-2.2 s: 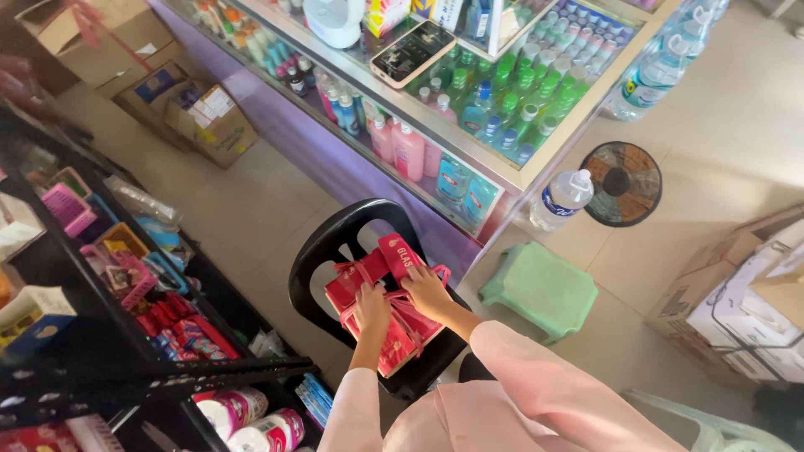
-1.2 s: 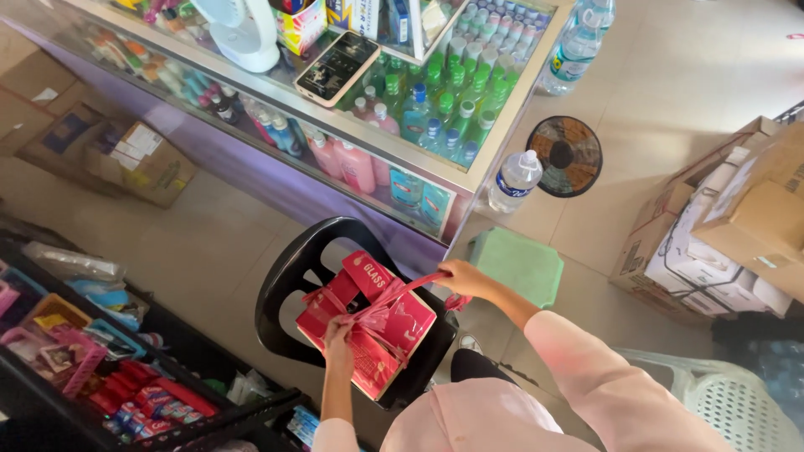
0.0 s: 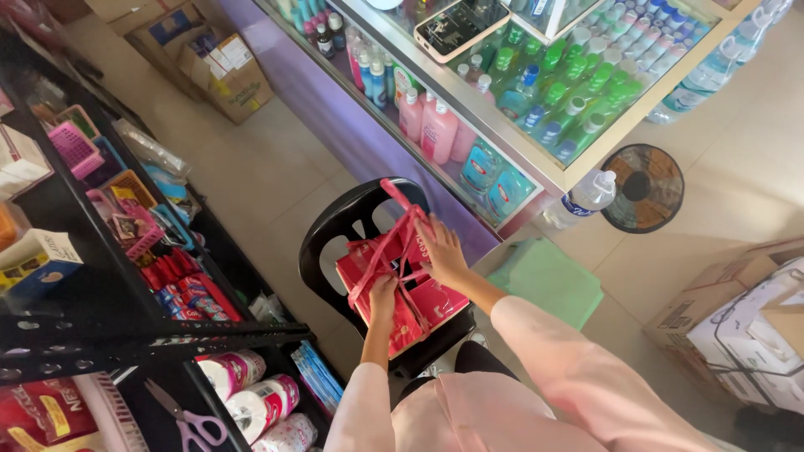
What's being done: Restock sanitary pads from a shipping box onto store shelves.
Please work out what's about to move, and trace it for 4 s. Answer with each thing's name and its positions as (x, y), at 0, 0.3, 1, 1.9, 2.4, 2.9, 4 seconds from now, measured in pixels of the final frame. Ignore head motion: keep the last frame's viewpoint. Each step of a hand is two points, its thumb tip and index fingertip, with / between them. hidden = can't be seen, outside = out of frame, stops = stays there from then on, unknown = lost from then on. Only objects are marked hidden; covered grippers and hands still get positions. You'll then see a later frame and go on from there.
red cardboard shipping box: (402, 289) (403, 280) (402, 285) (412, 284) (403, 283) (398, 292) (416, 313)
red plastic tying ribbon: (392, 251) (388, 260) (399, 256) (430, 225) (451, 245) stops
left hand: (395, 279)/(392, 275) (392, 273)/(385, 267) (405, 284)/(391, 289) (378, 274)/(344, 254) (416, 304)/(400, 275) (366, 339)/(354, 325) (412, 381)/(378, 346)
right hand: (420, 263)/(419, 218) (419, 284)/(417, 272) (423, 277)/(427, 274) (448, 203)/(461, 188) (417, 297)/(421, 288) (471, 282)/(467, 255) (409, 260)/(397, 230)

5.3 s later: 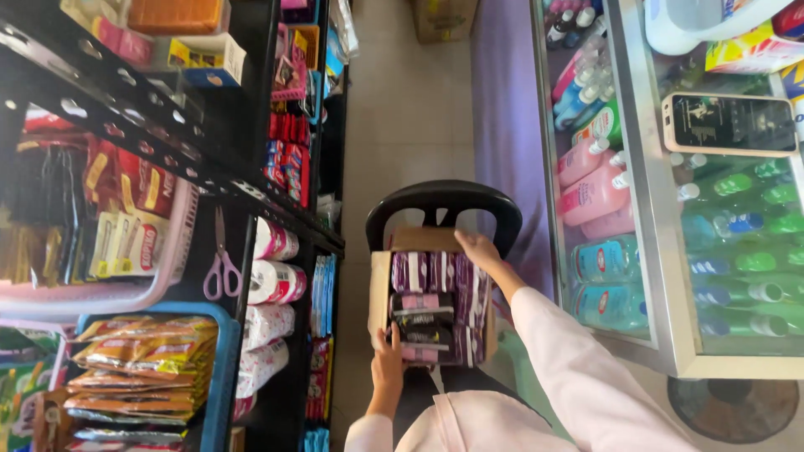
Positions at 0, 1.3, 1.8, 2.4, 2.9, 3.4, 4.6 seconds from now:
red cardboard shipping box: (435, 301) (433, 309) (430, 297) (430, 297) (420, 236) (439, 252) (439, 252)
black Whisper pad pack: (423, 343) (423, 343) (423, 343) (423, 343) (387, 261) (354, 219) outside
black Whisper pad pack: (422, 308) (422, 308) (422, 308) (422, 308) (422, 308) hidden (385, 205)
left hand: (393, 356)/(390, 322) (402, 359)/(379, 346) (395, 381)/(377, 370) (381, 365)/(364, 353) (405, 284)/(370, 256) (377, 265)/(359, 245) (294, 445)/(265, 412)
right hand: (455, 235)/(464, 253) (430, 357)/(420, 315) (433, 339)/(421, 301) (431, 282)/(423, 247) (426, 271)/(418, 230) (411, 240)/(406, 209) (430, 210)/(405, 177)

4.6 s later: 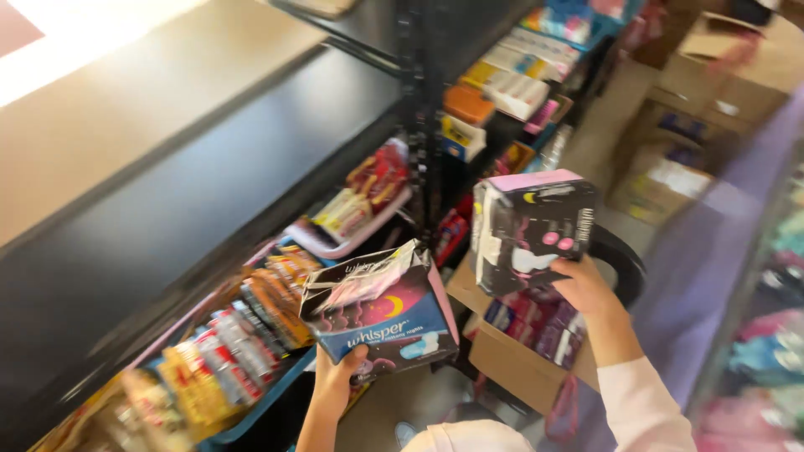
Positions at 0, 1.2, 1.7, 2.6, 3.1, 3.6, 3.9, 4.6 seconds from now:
black Whisper pad pack: (379, 314) (6, 247) outside outside outside outside outside outside
black Whisper pad pack: (534, 231) (205, 186) (203, 182) outside outside stops
left hand: (358, 348)/(343, 319) (99, 273)/outside outside (9, 195)/(37, 176) outside outside outside (10, 149)/outside
right hand: (553, 263)/(545, 232) (308, 141)/(148, 40) (281, 177)/(207, 57) (24, 8)/outside outside outside (45, 3)/outside outside

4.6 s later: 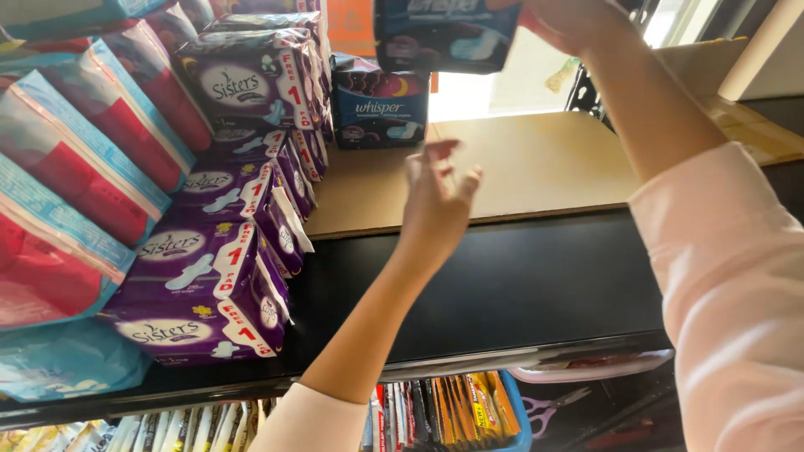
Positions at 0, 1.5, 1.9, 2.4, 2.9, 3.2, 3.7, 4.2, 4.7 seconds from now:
black Whisper pad pack: (446, 28) (417, 42) stops
left hand: (475, 167)/(440, 130) (506, 180)/(506, 166) (576, 245)/(586, 233) outside outside outside outside outside outside
right hand: (489, 8)/outside (454, 63)/(474, 16) (610, 230)/(601, 201) outside outside outside outside outside outside

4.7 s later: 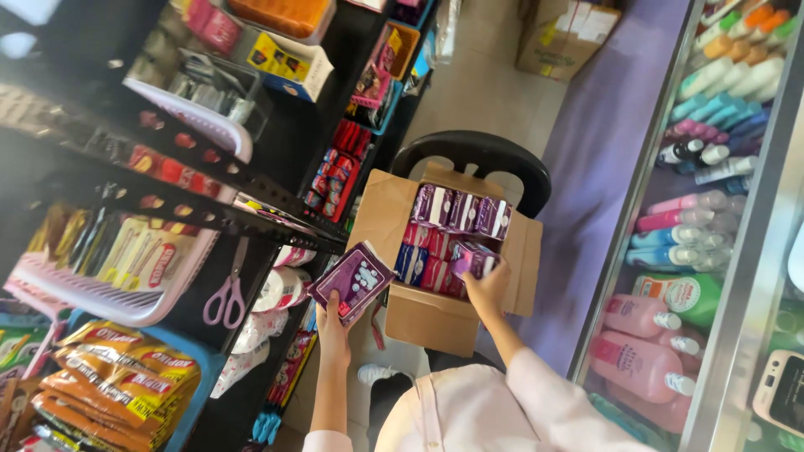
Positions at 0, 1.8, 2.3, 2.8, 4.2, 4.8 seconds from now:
purple Sisters pad pack: (350, 284) hidden hidden outside hidden hidden
purple Sisters pad pack: (475, 260) outside hidden hidden hidden hidden
right hand: (466, 271)/(493, 255) outside unknown

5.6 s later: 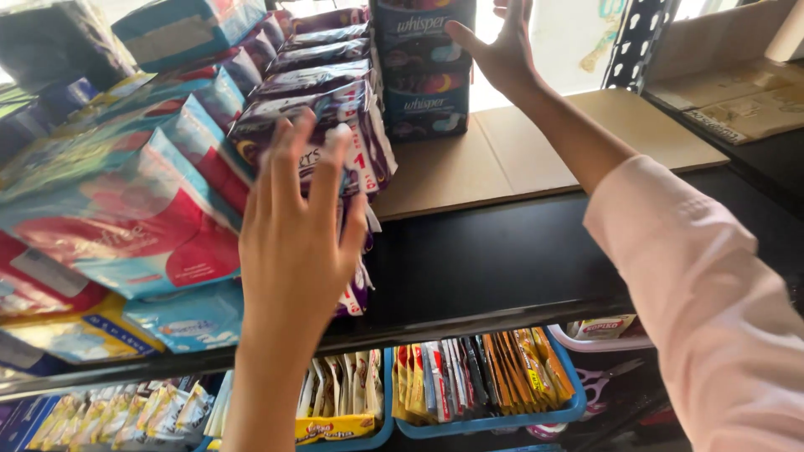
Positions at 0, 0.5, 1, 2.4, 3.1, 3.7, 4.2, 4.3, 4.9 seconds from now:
black Whisper pad pack: (425, 31) (444, 16) (726, 3) hidden hidden hidden hidden hidden (712, 88)
black Whisper pad pack: (426, 104) (447, 95) (620, 86) hidden hidden hidden hidden hidden (658, 99)
purple Sisters pad pack: hidden hidden hidden outside outside outside outside outside (566, 406)
left hand: (359, 197)/(346, 135) (434, 256)/(439, 215) (478, 272)/(492, 234) (649, 443)/(660, 417) outside outside outside outside outside/(407, 431)
right hand: (450, 36)/outside (449, 53)/(467, 36) (738, 22)/(697, 36) (663, 422)/(648, 387) outside outside outside outside (650, 406)/(575, 379)

